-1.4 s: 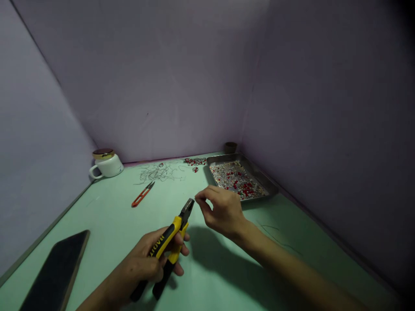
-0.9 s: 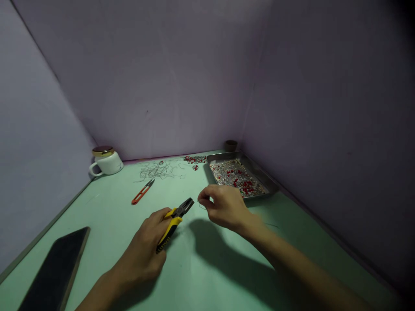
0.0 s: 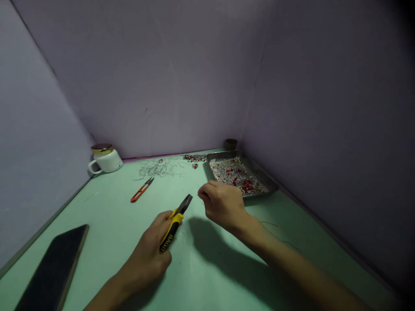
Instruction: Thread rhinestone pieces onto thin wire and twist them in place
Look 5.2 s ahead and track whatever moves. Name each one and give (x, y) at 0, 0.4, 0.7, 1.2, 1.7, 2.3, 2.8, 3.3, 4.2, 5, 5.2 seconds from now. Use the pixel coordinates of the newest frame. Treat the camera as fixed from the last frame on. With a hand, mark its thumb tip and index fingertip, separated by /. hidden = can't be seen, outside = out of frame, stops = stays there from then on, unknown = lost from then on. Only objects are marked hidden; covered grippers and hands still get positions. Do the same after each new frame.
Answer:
yellow and black pliers: (172, 225) (172, 233) (174, 233) (173, 232) (168, 231) (169, 237) (170, 241) (170, 241) (163, 222) (140, 219) (140, 219)
thin wire with rhinestone: (198, 196) (195, 194) (195, 196) (196, 197) (198, 206) (200, 211) (200, 216) (200, 216) (194, 204) (180, 218) (184, 221)
left hand: (164, 249)/(185, 222) (175, 253)/(187, 233) (175, 257)/(187, 236) (167, 260)/(182, 240) (157, 259)/(178, 240) (160, 265)/(177, 249) (159, 267)/(177, 256) (159, 270)/(177, 258) (155, 249)/(172, 229) (176, 216)/(176, 219) (184, 217)/(184, 226)
right hand: (206, 196)/(202, 198) (201, 192)/(198, 196) (201, 194)/(198, 197) (203, 196)/(199, 199) (200, 203)/(200, 208) (203, 212)/(203, 213) (205, 216)/(203, 219) (205, 216)/(202, 218) (195, 201)/(197, 203) (182, 214)/(186, 218) (184, 215)/(187, 219)

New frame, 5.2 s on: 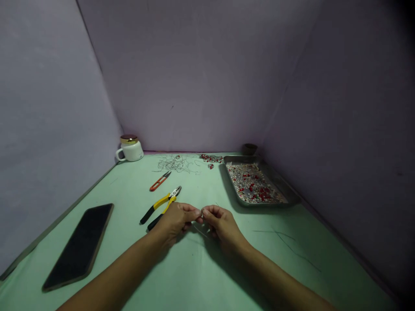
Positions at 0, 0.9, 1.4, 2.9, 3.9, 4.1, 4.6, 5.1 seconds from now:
thin wire with rhinestone: (201, 215) (202, 217) (199, 213) (194, 208) (201, 214) (201, 214) (200, 216) (198, 212)
left hand: (201, 211)/(200, 220) (200, 215)/(202, 215) (200, 216)/(199, 219) (194, 209)/(192, 215) (201, 218)/(200, 220) (201, 218)/(201, 220) (200, 219)/(199, 222) (198, 215)/(195, 218)
right hand: (201, 209)/(203, 214) (200, 212)/(202, 216) (201, 213)/(199, 212) (208, 205)/(203, 214) (201, 218)/(204, 225) (201, 218)/(204, 224) (200, 220)/(203, 227) (214, 198)/(213, 206)

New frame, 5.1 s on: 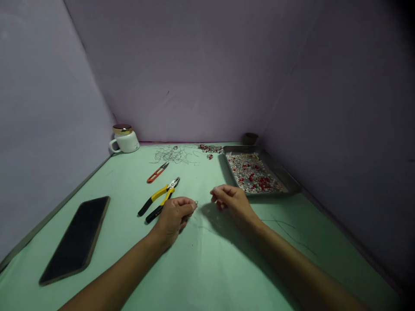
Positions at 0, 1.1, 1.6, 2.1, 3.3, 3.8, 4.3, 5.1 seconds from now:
thin wire with rhinestone: (196, 203) hidden hidden (202, 212) (202, 201) stops
thin bare wire strand: (294, 236) (294, 236) (294, 236) (294, 236) (292, 222) (280, 218) (265, 216) (207, 200)
right hand: (213, 189)/(212, 197) (258, 181)/(250, 179) (279, 170)/(273, 170) (292, 229)/(291, 231) (306, 239)/(299, 245) (288, 220)/(281, 222) (278, 221)/(273, 229) (208, 214)/(212, 226)

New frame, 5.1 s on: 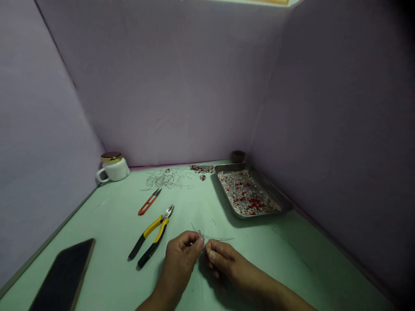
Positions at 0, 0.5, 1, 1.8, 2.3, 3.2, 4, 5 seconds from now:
yellow and black pliers: (154, 233) (154, 233) (154, 233) (154, 233) (154, 233) (161, 233) (186, 241) (187, 242)
thin bare wire strand: (204, 243) (202, 246) (201, 250) (207, 238) (210, 256) (217, 245) (218, 229) (220, 228)
left hand: (203, 239)/(202, 250) (203, 238)/(200, 247) (204, 245)/(202, 250) (206, 237)/(203, 245) (204, 246)/(202, 255) (156, 246)/(164, 238) (178, 267)/(197, 254) (179, 267)/(198, 256)
right hand: (206, 251)/(213, 263) (205, 258)/(212, 264) (201, 267)/(207, 271) (219, 235)/(219, 242) (208, 254)/(204, 264) (213, 236)/(209, 238) (219, 226)/(214, 228) (217, 228)/(213, 231)

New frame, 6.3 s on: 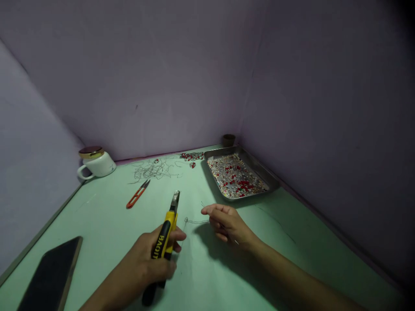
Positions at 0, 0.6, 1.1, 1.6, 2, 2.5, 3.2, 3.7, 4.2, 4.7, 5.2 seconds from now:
yellow and black pliers: (165, 238) (174, 244) (175, 247) (173, 244) (174, 245) (174, 245) (175, 245) (163, 238) (139, 219) (140, 221) (135, 224)
thin wire with rhinestone: (187, 221) (187, 221) (187, 221) (187, 221) (187, 221) (187, 221) (187, 221) (187, 221) (187, 221) (187, 221) (192, 229)
thin bare wire strand: (210, 213) (210, 216) (209, 218) (209, 216) (209, 215) (209, 215) (209, 215) (208, 214) (204, 215) (204, 217) (202, 222)
left hand: (167, 263)/(183, 235) (172, 267)/(183, 257) (168, 277)/(182, 264) (168, 271)/(177, 259) (165, 272)/(178, 259) (167, 280)/(181, 258) (166, 278)/(180, 258) (156, 265)/(173, 240) (150, 222)/(146, 222) (147, 216)/(143, 212) (184, 233)/(184, 234)
right hand: (207, 211)/(203, 213) (205, 217)/(202, 219) (204, 222)/(200, 223) (205, 220)/(201, 220) (205, 218)/(201, 219) (204, 219)/(201, 221) (205, 220)/(200, 222) (205, 216)/(202, 217) (202, 216)/(202, 222) (201, 217)/(200, 223) (204, 223)/(202, 229)

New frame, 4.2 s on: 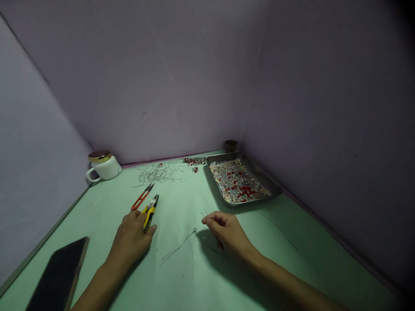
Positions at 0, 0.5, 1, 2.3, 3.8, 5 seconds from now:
thin wire with rhinestone: (195, 231) (195, 231) (194, 231) (193, 240) (197, 247) (199, 244)
thin bare wire strand: (206, 219) (206, 221) (205, 226) (198, 237) (201, 242) (202, 240)
left hand: (154, 224)/(149, 224) (151, 219)/(148, 215) (186, 236)/(186, 238) (192, 243)/(193, 245) (196, 246)/(190, 247) (198, 242)/(196, 246)
right hand: (204, 220)/(204, 226) (203, 221)/(203, 227) (206, 227)/(204, 233) (198, 240)/(198, 244) (203, 245)/(196, 246) (200, 236)/(202, 242)

